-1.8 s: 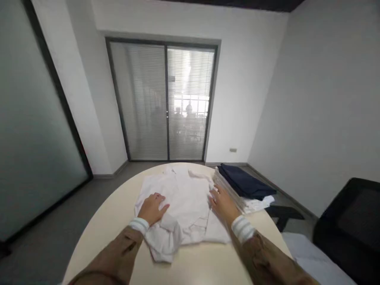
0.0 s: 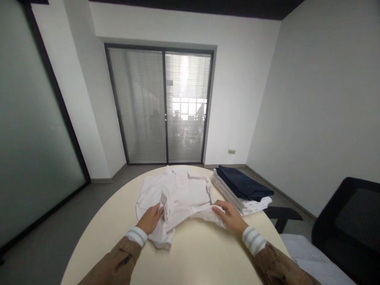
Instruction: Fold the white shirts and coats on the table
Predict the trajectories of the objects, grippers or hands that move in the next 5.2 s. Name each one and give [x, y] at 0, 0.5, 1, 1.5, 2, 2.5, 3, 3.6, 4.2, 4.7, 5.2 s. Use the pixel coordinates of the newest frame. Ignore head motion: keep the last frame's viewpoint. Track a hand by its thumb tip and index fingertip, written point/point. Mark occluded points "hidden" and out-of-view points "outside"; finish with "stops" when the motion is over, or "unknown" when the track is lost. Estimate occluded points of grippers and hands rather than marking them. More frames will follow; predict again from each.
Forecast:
white shirt: [180, 200] [179, 199] [181, 194] [181, 200] [182, 195] [187, 224] [187, 228] [187, 224] [183, 228] [187, 224] [180, 225]
left hand: [166, 206]/[168, 210] [176, 253]/[182, 230] [147, 196]/[152, 197] [152, 223]/[163, 221] [159, 213]/[161, 215] [152, 218]/[149, 236] [161, 245]/[162, 205] [166, 198]/[162, 186] [162, 202]/[163, 201] [161, 193]/[162, 199] [159, 219]/[160, 206]
right hand: [213, 207]/[214, 213] [220, 197]/[218, 201] [227, 194]/[224, 197] [220, 213]/[212, 210] [217, 212]/[212, 209] [234, 204]/[232, 224] [220, 257]/[206, 211] [210, 215]/[204, 200] [188, 215]/[181, 205] [155, 232]/[154, 224] [189, 204]/[191, 195]

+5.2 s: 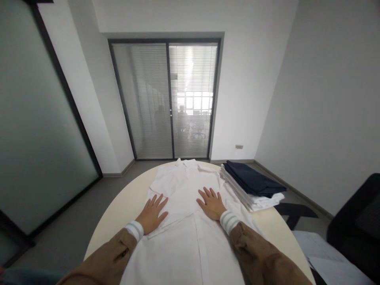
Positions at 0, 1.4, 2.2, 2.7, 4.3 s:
white shirt: [188, 220] [188, 220] [188, 220] [188, 220] [195, 216]
left hand: [168, 213]/[168, 200] [163, 196]/[159, 188] [167, 200]/[167, 200] [167, 202]/[165, 195] [179, 192]/[181, 189]
right hand: [196, 200]/[198, 191] [204, 197]/[206, 188] [219, 195]/[224, 200] [193, 199]/[194, 189] [182, 201]/[180, 189]

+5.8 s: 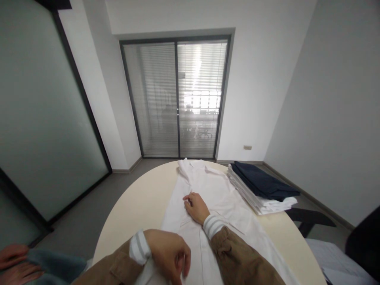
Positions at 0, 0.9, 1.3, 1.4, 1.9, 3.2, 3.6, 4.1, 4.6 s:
white shirt: [201, 220] [201, 223] [201, 223] [201, 222] [200, 216] [193, 197] [198, 204] [205, 215] [206, 219]
left hand: outside/[181, 276] [199, 253]/[199, 247] [197, 279]/[200, 276] [198, 283]/[202, 278] [190, 215]/[193, 206] [194, 231]/[197, 207] [189, 220]/[193, 201] [185, 218]/[190, 200] [200, 229]/[200, 210]
right hand: [187, 202]/[183, 199] [191, 198]/[187, 195] [192, 197]/[188, 194] [193, 197]/[189, 194] [192, 194]/[189, 185] [186, 168]/[185, 166] [190, 182]/[191, 175] [208, 261]/[192, 223] [229, 205]/[229, 201]

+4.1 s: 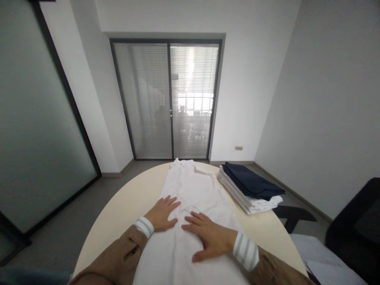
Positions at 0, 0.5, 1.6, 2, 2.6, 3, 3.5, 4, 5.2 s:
white shirt: [195, 218] [197, 221] [189, 219] [185, 219] [185, 220] [183, 215] [184, 211] [181, 207] [183, 211]
left hand: [175, 222]/[180, 203] [190, 233]/[191, 213] [195, 220]/[195, 206] [192, 221]/[191, 209] [193, 238]/[195, 225] [195, 237]/[196, 223] [196, 237]/[201, 220] [190, 224]/[194, 209] [197, 227]/[200, 213]
right hand: [196, 266]/[182, 227] [219, 206]/[220, 202] [195, 210]/[192, 190] [194, 205]/[190, 192] [195, 203]/[190, 201] [184, 187]/[183, 183] [199, 175]/[198, 175] [192, 175]/[190, 169] [188, 189]/[188, 185]

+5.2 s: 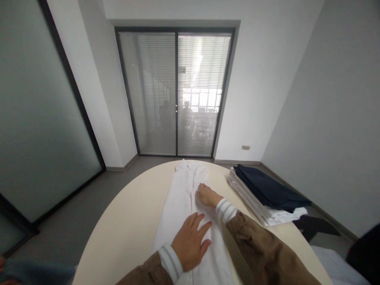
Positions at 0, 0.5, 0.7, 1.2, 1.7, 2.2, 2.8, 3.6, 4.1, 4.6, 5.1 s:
white shirt: [191, 217] [195, 222] [196, 224] [195, 219] [197, 222] [196, 227] [194, 218] [194, 211] [194, 213] [189, 244] [194, 242]
left hand: [210, 242]/[213, 224] [220, 277]/[228, 248] outside outside/[225, 258] outside [186, 212]/[189, 209] [178, 190]/[178, 187] [179, 189]/[178, 184] [178, 186]/[173, 185] [170, 193]/[170, 188] [175, 195]/[175, 192]
right hand: [197, 193]/[196, 188] [202, 195]/[201, 188] [203, 194]/[201, 188] [203, 208]/[201, 196] [202, 218]/[200, 201] [205, 231]/[206, 222] [210, 186]/[210, 185] [205, 172]/[207, 165] [212, 176]/[209, 173] unknown

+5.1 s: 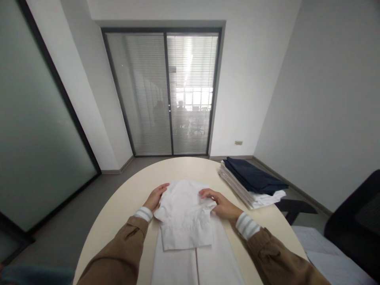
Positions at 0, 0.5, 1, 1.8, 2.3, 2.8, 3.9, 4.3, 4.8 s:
white shirt: [187, 226] [189, 225] [192, 228] [191, 228] [191, 222] [193, 225] [188, 209] [188, 204] [189, 203]
left hand: [169, 188]/[169, 185] [173, 197]/[168, 183] [169, 186]/[168, 187] [171, 203]/[169, 191] [176, 200]/[171, 188] [170, 202]/[167, 196] [171, 196]/[168, 200] [168, 195]/[168, 198] [167, 199]/[165, 190]
right hand: [208, 207]/[204, 200] [203, 183]/[203, 180] [208, 193]/[202, 180] [205, 200]/[201, 190] [207, 194]/[210, 182] [209, 205]/[204, 191] [205, 198]/[205, 185] [206, 200]/[207, 186] [208, 204]/[207, 189]

